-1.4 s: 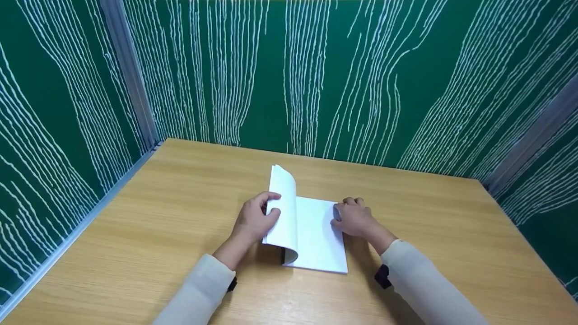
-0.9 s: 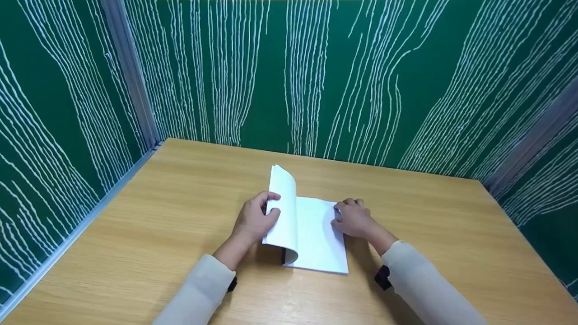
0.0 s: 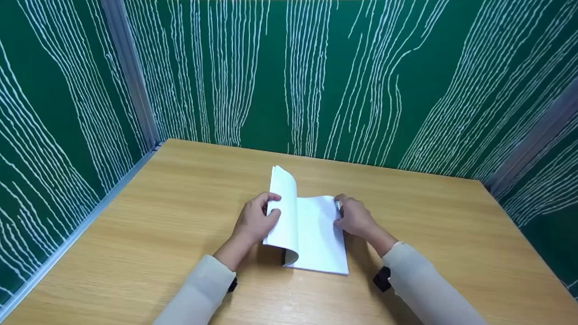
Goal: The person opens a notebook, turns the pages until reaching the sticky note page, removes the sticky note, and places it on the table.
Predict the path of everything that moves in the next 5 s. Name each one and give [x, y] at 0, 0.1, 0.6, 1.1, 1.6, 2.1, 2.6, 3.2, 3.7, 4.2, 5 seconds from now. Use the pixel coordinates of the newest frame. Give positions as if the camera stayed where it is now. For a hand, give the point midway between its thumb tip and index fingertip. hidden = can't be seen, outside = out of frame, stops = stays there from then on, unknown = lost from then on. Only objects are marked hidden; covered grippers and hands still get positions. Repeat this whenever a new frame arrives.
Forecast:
right hand: [345, 208] [348, 206] [336, 198] [317, 207] [311, 211] [330, 206] [343, 210] [342, 210] [341, 210] [342, 201] [344, 200]

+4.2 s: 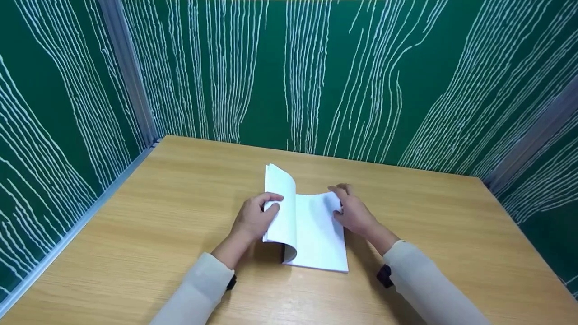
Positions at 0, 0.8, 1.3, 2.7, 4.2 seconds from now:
right hand: [342, 198] [343, 197] [330, 198] [306, 213] [317, 236]

